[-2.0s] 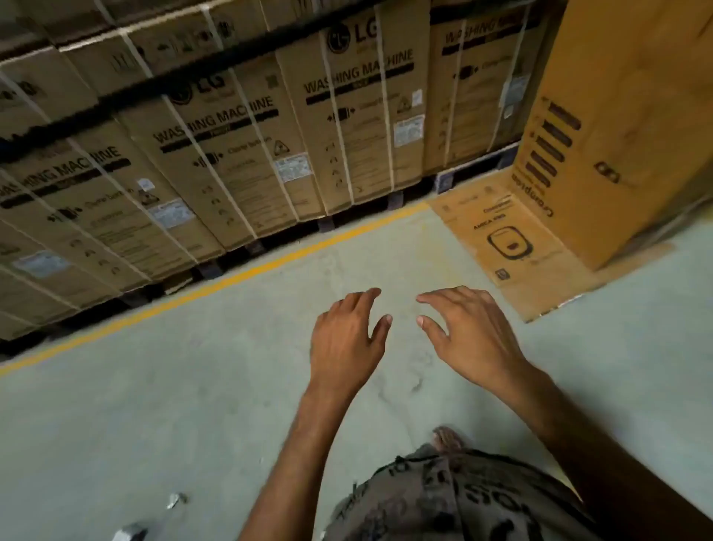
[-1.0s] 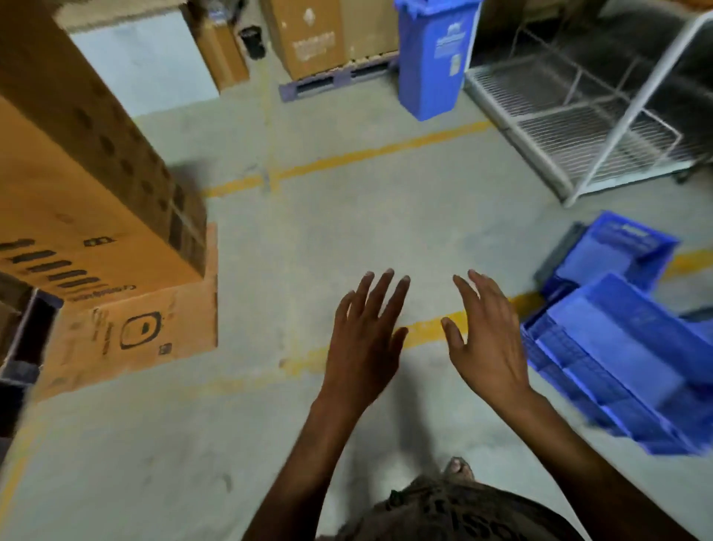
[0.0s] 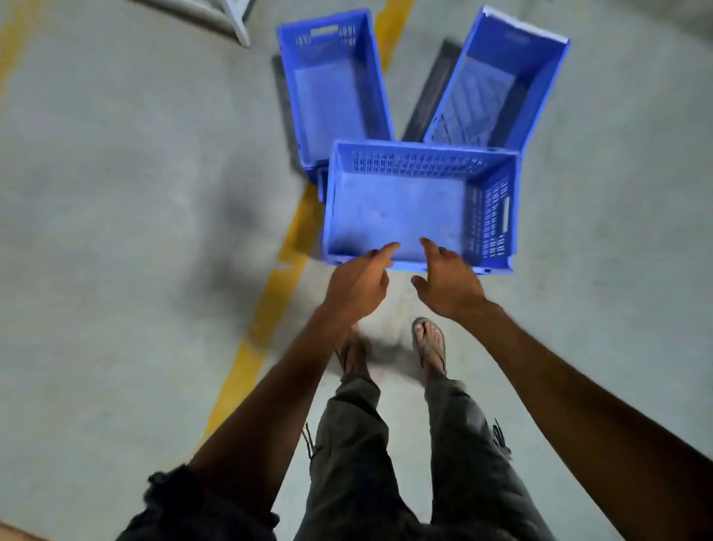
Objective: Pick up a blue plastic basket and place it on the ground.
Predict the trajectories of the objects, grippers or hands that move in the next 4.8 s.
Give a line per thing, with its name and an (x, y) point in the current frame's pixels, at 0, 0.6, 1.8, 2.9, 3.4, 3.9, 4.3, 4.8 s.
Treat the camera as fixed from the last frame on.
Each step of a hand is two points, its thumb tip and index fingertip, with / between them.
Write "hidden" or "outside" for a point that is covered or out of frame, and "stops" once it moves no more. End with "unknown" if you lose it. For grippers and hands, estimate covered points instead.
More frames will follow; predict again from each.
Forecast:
blue plastic basket with white label: (421, 206) (421, 208) outside outside outside outside outside outside
left hand: (378, 272)/(392, 241) (379, 271)/(387, 264) outside outside outside outside outside outside
right hand: (416, 279)/(426, 238) (442, 272)/(436, 265) outside outside outside outside outside outside

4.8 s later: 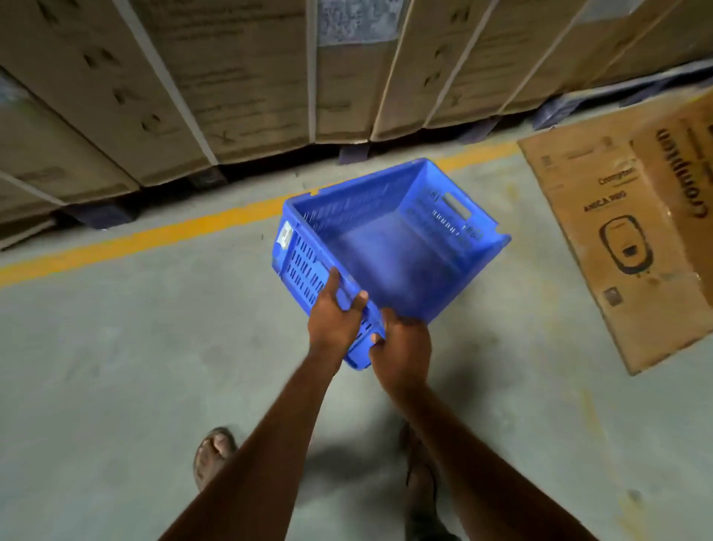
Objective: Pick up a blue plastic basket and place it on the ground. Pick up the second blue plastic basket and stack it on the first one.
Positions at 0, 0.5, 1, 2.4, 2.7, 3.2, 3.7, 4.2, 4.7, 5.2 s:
blue plastic basket with white label: (384, 254) (375, 235) (372, 231) (379, 217) stops
left hand: (365, 291)/(337, 269) (305, 298)/(296, 276) (349, 299)/(350, 293) outside/(645, 536) unknown
right hand: (381, 346)/(379, 318) (357, 331)/(344, 315) (404, 280)/(402, 276) outside unknown

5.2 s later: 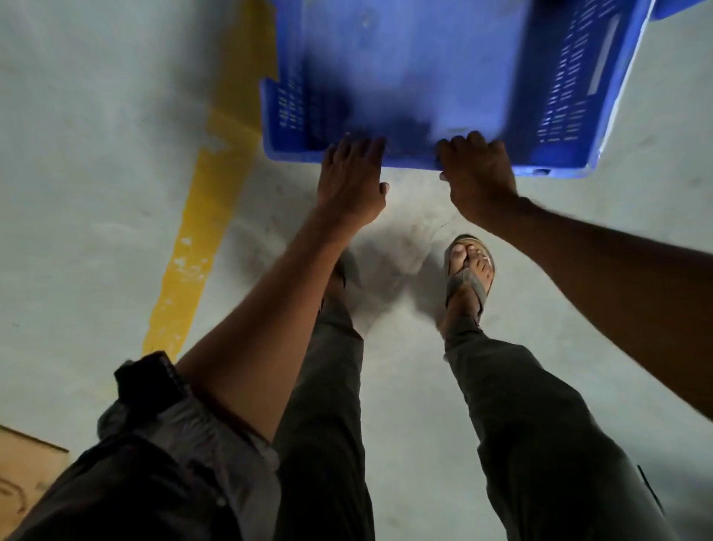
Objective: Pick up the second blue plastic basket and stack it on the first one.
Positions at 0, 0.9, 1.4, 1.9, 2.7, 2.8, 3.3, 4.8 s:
blue plastic basket with notched rim: (446, 72) outside hidden outside outside outside outside outside

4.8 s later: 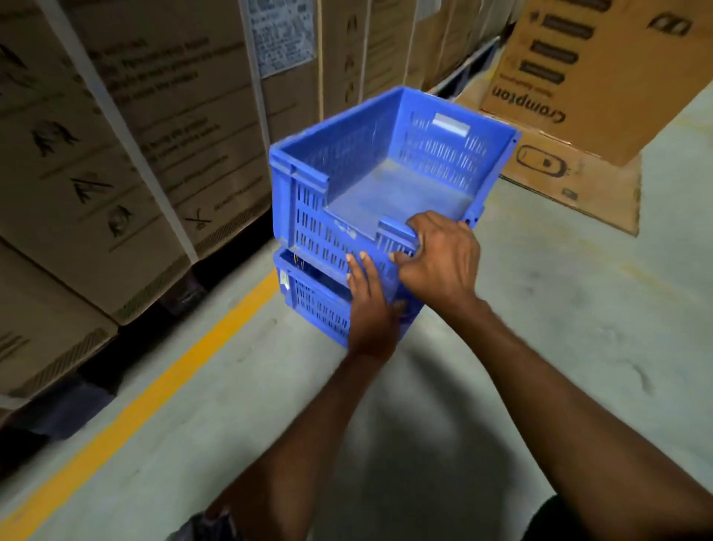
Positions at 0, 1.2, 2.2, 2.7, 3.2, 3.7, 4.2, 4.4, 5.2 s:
blue plastic basket with notched rim: (384, 195) (388, 203) (390, 215) (389, 213) (373, 210) (367, 216) (382, 228) (392, 202) (392, 202)
left hand: (406, 294)/(369, 264) (357, 311)/(322, 298) (349, 308)/(331, 304) (340, 310)/(323, 299) (343, 305)/(319, 296) (344, 309)/(317, 297) (363, 361)/(357, 342) (368, 335)/(371, 306) unknown
right hand: (398, 261)/(411, 238) (378, 274)/(393, 265) (375, 280)/(388, 268) (380, 286)/(400, 281) (379, 284)/(399, 274) (385, 288)/(399, 271) (425, 295)/(418, 281) (506, 296)/(480, 280) unknown

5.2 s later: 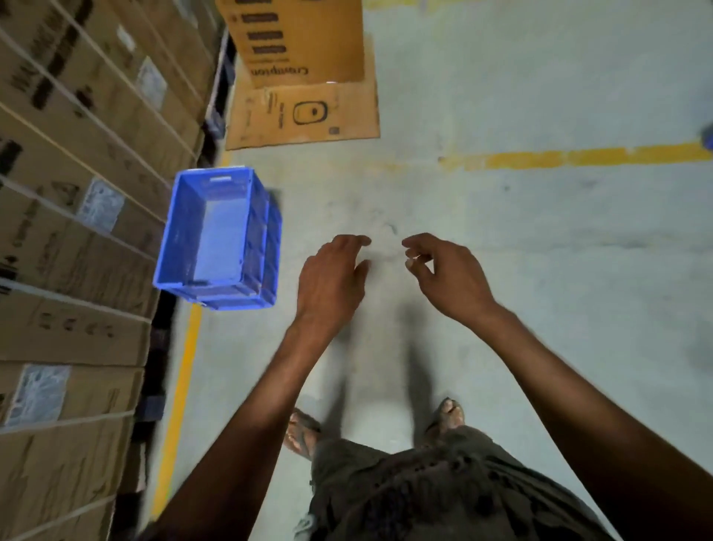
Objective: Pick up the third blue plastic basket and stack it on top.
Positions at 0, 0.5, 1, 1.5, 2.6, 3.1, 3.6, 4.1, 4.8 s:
blue plastic basket: (707, 137) (707, 137) (707, 137) (707, 137) (707, 137) outside outside outside outside
left hand: (365, 261)/(366, 238) (705, 157)/outside outside outside outside outside outside outside outside
right hand: (412, 259)/(404, 245) outside outside outside outside outside outside outside outside

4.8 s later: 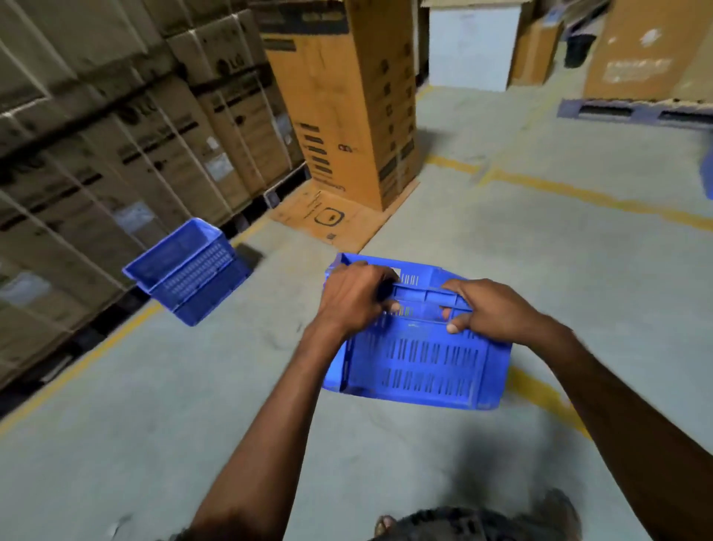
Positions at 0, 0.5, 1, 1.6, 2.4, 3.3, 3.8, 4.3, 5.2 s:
blue plastic basket: (414, 335) (192, 357) (78, 307) (6, 275) (67, 232) (143, 242) (148, 250) (146, 249) (142, 249)
left hand: (400, 305)/(395, 279) (156, 363)/(144, 331) (56, 323)/(45, 301) outside (23, 240)/(20, 235) (112, 265)/(108, 259) (122, 268)/(118, 259) (122, 268)/(119, 260) (129, 277)/(130, 276)
right hand: (453, 331)/(446, 306) (211, 338)/(195, 315) (99, 305)/(92, 280) (13, 279)/(28, 261) (43, 234)/(55, 225) (115, 261)/(116, 256) (119, 266)/(119, 258) (119, 265)/(118, 258) (117, 268)/(115, 263)

